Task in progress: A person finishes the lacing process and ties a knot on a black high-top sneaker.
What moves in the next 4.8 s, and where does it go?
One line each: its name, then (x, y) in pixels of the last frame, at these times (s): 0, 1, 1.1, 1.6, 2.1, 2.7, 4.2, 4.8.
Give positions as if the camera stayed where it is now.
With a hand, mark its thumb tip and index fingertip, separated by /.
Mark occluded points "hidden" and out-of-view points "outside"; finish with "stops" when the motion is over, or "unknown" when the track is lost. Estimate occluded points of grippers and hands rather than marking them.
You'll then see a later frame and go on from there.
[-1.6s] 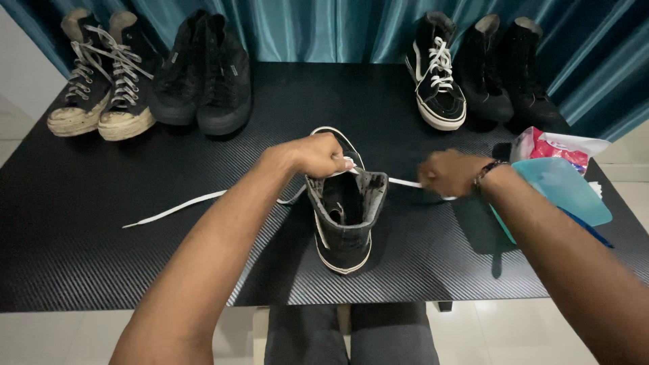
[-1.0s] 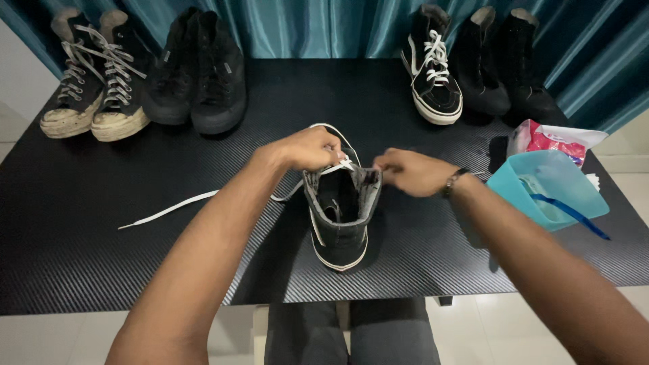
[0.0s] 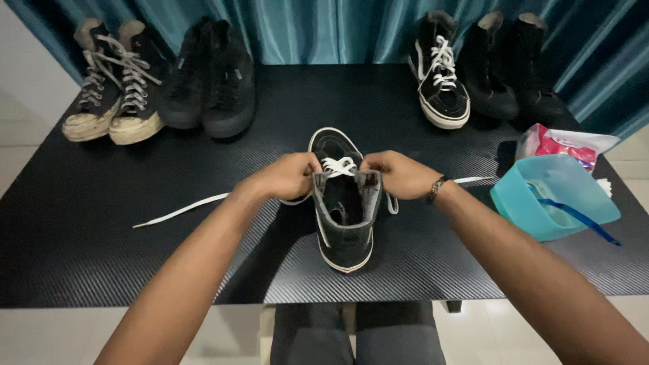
white shoelace: (339, 166) (339, 168) (339, 164) (338, 164) (337, 164) (334, 163) (326, 162) (323, 162)
left hand: (313, 181)/(320, 175) (371, 143)/(379, 141) (363, 139)/(368, 140) (358, 131)/(363, 136) (340, 126)/(347, 135) (323, 183)/(315, 191) (311, 186)/(319, 180) (313, 180)/(315, 182)
right hand: (364, 176)/(364, 183) (373, 130)/(387, 157) (387, 129)/(396, 154) (404, 124)/(408, 146) (425, 116)/(437, 143) (344, 148)/(337, 148) (331, 170)/(332, 177) (323, 171)/(327, 177)

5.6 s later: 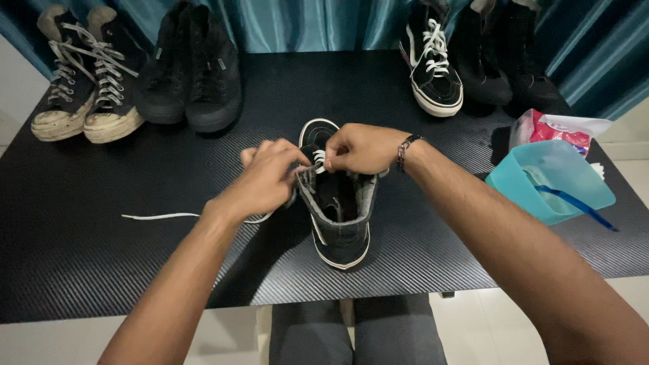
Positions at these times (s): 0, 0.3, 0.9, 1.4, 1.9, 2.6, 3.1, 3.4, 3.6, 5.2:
left hand: (300, 175)/(307, 168) (289, 184)/(288, 181) (299, 182)/(303, 179) (254, 210)/(253, 221) (285, 191)/(285, 194) (289, 192)/(296, 198) (308, 174)/(306, 182) (297, 146)/(293, 165) (294, 121)/(293, 142) (176, 27)/(160, 33)
right hand: (324, 165)/(329, 172) (326, 163)/(331, 174) (325, 159)/(326, 169) (326, 167)/(334, 177) (342, 169)/(333, 170) (348, 179)/(347, 159) (351, 176)/(351, 154) (317, 140)/(312, 142) (297, 141)/(284, 149) (329, 138)/(328, 152)

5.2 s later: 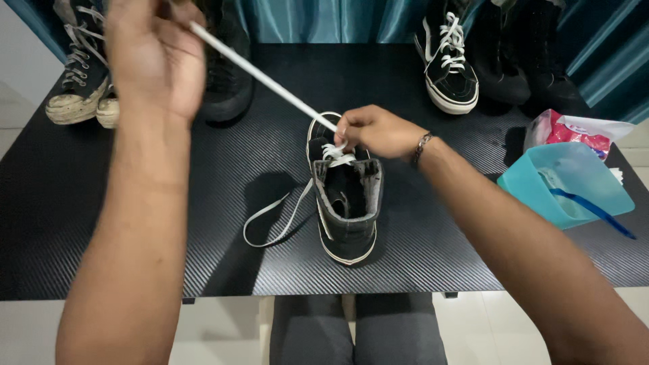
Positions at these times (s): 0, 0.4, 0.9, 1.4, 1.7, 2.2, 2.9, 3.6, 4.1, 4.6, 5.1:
white shoelace: (336, 152) (340, 152) (338, 154) (342, 156) (354, 161) (358, 162) stops
left hand: (189, 10)/(172, 15) (343, 127)/(345, 125) (337, 139)/(340, 135) (337, 157)/(339, 163) (343, 157)/(344, 159) (340, 164)/(346, 172) (356, 162)/(348, 167) (353, 165)/(347, 167) (357, 165)/(353, 172) stops
right hand: (340, 131)/(338, 144) (357, 136)/(347, 139) (351, 142)/(344, 147) (364, 166)/(365, 171) (374, 169)/(369, 179) (374, 169)/(370, 177) (369, 167)/(364, 171) (395, 175)/(388, 180) (384, 170)/(364, 169) (409, 167)/(419, 182) (381, 168)/(377, 176)

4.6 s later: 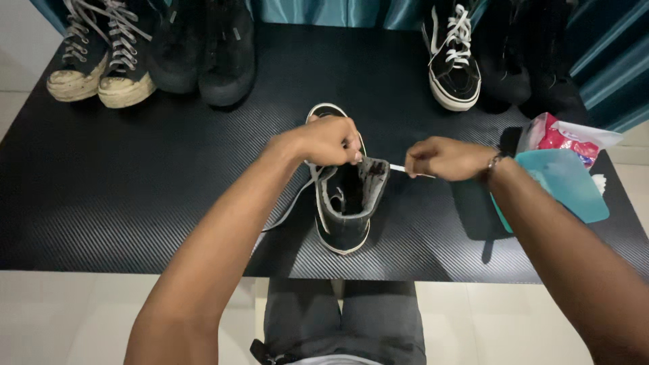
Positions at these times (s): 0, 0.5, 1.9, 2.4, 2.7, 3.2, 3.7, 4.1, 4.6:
white shoelace: (358, 158) (358, 156) (354, 155) (354, 154) (351, 157) (338, 150) (337, 150) (343, 149) (350, 150)
left hand: (355, 156)/(354, 166) (355, 158)/(351, 165) (356, 157)/(353, 166) (354, 157)/(353, 166) (348, 154)/(349, 160) (319, 167)/(323, 165) (315, 162)/(319, 170) (334, 142)/(332, 143) (375, 138)/(387, 135)
right hand: (405, 164)/(412, 179) (378, 164)/(373, 171) (431, 174)/(425, 180) (380, 167)/(374, 171) (410, 179)/(408, 187) (373, 170)/(360, 169) (376, 169)/(366, 177) (383, 165)/(382, 178) (410, 144)/(410, 158)

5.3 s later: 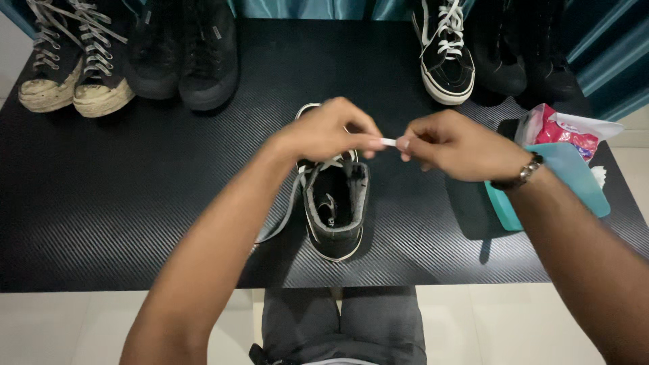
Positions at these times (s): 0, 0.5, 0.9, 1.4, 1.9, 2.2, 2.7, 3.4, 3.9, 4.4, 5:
white shoelace: (340, 159) (342, 149) (324, 154) (320, 155) (319, 156) (315, 155) (316, 153) (317, 158) stops
left hand: (382, 147)/(374, 156) (339, 154)/(325, 150) (314, 181)/(313, 172) (307, 180)/(310, 169) (306, 181)/(309, 167) (307, 179)/(308, 167) (303, 167)/(314, 167) (258, 189)/(263, 192) (294, 175)/(304, 155) (282, 185)/(284, 186) (229, 217)/(228, 221)
right hand: (399, 142)/(407, 165) (398, 117)/(442, 130) (345, 136)/(340, 147) (334, 153)/(326, 155) (326, 165)/(327, 167) (319, 169)/(323, 171) (317, 171)/(313, 171) (325, 164)/(327, 169) (327, 156)/(328, 165) (334, 171)/(329, 172) (326, 166)/(326, 168)

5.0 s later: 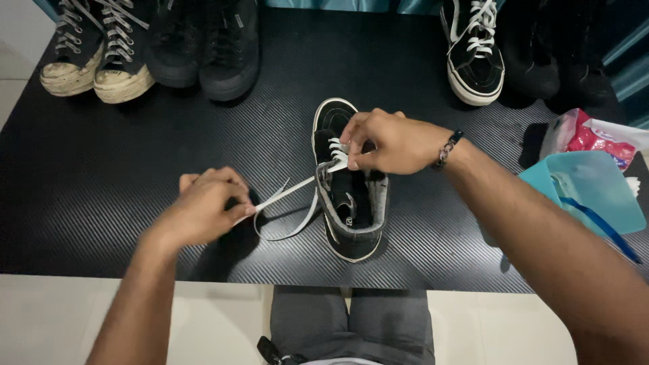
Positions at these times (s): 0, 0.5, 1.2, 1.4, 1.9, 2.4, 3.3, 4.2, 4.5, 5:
left hand: (247, 210)/(246, 215) (320, 173)/(321, 175) (312, 173)/(312, 177) (300, 179)/(298, 185) (316, 177)/(323, 172) (301, 157)/(295, 167) (166, 59)/(191, 40) (331, 139)/(332, 124) (337, 143)/(341, 131) (344, 121)/(350, 136)
right hand: (351, 164)/(350, 166) (350, 164)/(351, 165) (355, 164)/(354, 166) (355, 164)/(349, 164) (359, 168)/(355, 152) (361, 169)/(353, 156) (362, 172)/(351, 154) (355, 143)/(348, 110) (347, 128)/(341, 124) (350, 138)/(344, 128)

